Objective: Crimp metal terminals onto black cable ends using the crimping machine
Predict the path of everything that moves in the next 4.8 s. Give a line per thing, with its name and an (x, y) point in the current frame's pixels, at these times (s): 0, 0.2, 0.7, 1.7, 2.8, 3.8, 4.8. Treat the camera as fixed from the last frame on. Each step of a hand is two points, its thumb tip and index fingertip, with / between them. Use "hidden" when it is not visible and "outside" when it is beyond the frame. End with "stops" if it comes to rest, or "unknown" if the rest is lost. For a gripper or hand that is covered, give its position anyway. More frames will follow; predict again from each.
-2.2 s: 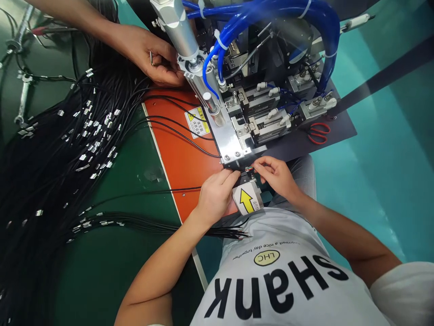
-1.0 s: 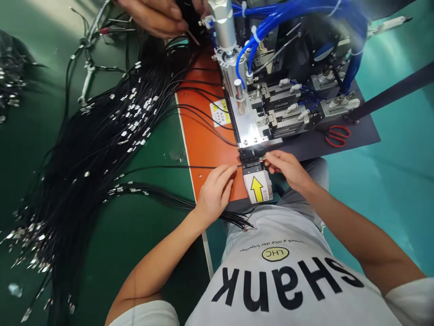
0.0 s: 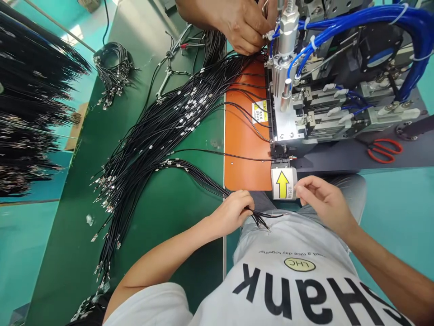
black cable with metal terminal: (210, 179) (211, 179) (211, 176) (239, 167) (237, 168) (236, 167) (232, 169)
left hand: (253, 211)/(253, 212) (252, 213)/(251, 216) (243, 199)/(247, 203) (299, 182)/(304, 181) (288, 176)/(291, 178) (296, 171)/(293, 170) (289, 172)/(288, 173)
right hand: (299, 188)/(298, 192) (298, 190)/(297, 194) (296, 193)/(296, 199) (308, 182)/(306, 181) (299, 176)/(300, 176) (292, 176)/(294, 179) (297, 170)/(295, 173)

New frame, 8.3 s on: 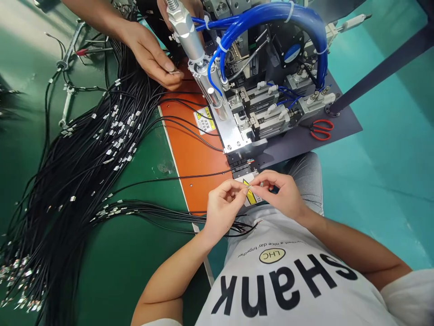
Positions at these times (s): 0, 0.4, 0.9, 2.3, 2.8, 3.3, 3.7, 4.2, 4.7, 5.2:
black cable with metal terminal: (170, 178) (170, 178) (170, 178) (170, 178) (170, 178) (170, 178) (170, 178) (170, 178) (170, 178) (160, 180)
left hand: (250, 190)/(248, 192) (247, 191)/(246, 189) (250, 192)/(248, 192) (247, 192)/(246, 195) (254, 197)/(250, 197) (249, 194)/(248, 199) (250, 194)/(248, 195) (251, 199)/(250, 200) (221, 189)/(225, 172) (220, 189)/(224, 171)
right hand: (253, 188)/(252, 187) (251, 187)/(253, 191) (255, 188)/(256, 193) (253, 193)/(252, 193) (253, 190)/(253, 195) (253, 191)/(255, 197) (258, 190)/(255, 193) (253, 193)/(254, 199) (259, 195)/(261, 201) (262, 205)/(264, 211)

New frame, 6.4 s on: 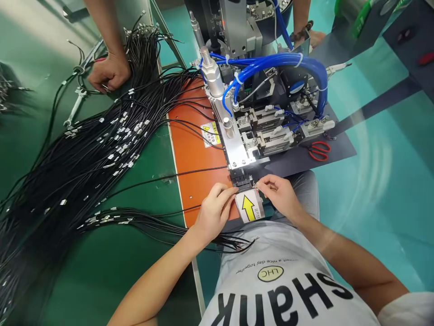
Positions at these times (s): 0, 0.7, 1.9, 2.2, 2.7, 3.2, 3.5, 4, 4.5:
black cable with metal terminal: (173, 213) (178, 200) (179, 200) (180, 199) stops
left hand: (233, 197)/(240, 190) (228, 187)/(238, 180) stops
right hand: (257, 183)/(258, 187) (252, 173)/(254, 177) (252, 173)/(254, 177) (251, 173)/(254, 177) (251, 173)/(254, 177) (253, 173)/(254, 177) (252, 174)/(254, 177) stops

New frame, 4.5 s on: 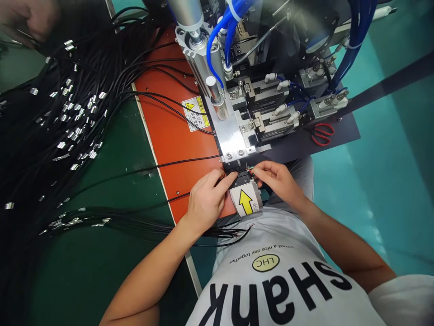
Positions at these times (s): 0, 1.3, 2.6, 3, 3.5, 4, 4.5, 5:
black cable with metal terminal: (148, 168) (148, 168) (148, 168) (148, 168) (148, 168) (148, 168) (148, 168) (124, 169)
black cable with metal terminal: (160, 203) (158, 206) (159, 204) (161, 209) (157, 195) (154, 195) (150, 200) (127, 194)
left hand: (224, 184)/(237, 175) (224, 185)/(238, 176) (224, 183)/(231, 179) (222, 192)/(228, 178) (216, 201)/(216, 180) (217, 203)/(217, 182) (215, 201)/(214, 179) (113, 210)/(99, 176)
right hand: (252, 171)/(252, 174) (249, 165)/(251, 170) (259, 171)/(252, 166) (250, 165)/(254, 172) (251, 165)/(254, 171) (254, 167)/(255, 171) (273, 181)/(270, 184) (287, 185)/(285, 183)

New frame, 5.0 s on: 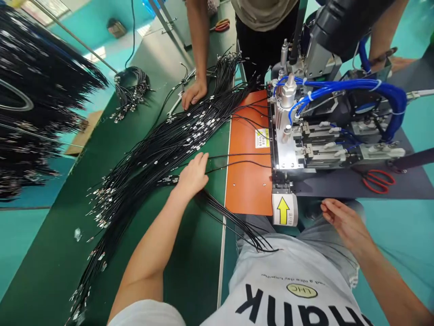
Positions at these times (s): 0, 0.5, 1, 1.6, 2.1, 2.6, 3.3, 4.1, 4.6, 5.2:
black cable with metal terminal: (216, 158) (234, 128) (237, 130) stops
black cable with metal terminal: hidden hidden (212, 195) (220, 182) (230, 178) (237, 178) (239, 179) stops
left hand: (208, 175)/(211, 155) (216, 137)/(219, 134) (202, 190)/(208, 193) (262, 210)/(264, 210) (277, 193)/(276, 193) (288, 194)/(292, 195) (288, 192)/(290, 191) (295, 190)/(291, 189) (293, 188)/(288, 191) (293, 188)/(289, 193)
right hand: (326, 203)/(324, 203) (342, 204)/(337, 203) (334, 200)/(331, 203) (313, 198)/(310, 205) (292, 200)/(288, 188) (306, 189)/(302, 192) (298, 193)/(298, 194) (296, 195)/(297, 197) (295, 194)/(294, 195) (296, 190)/(296, 193)

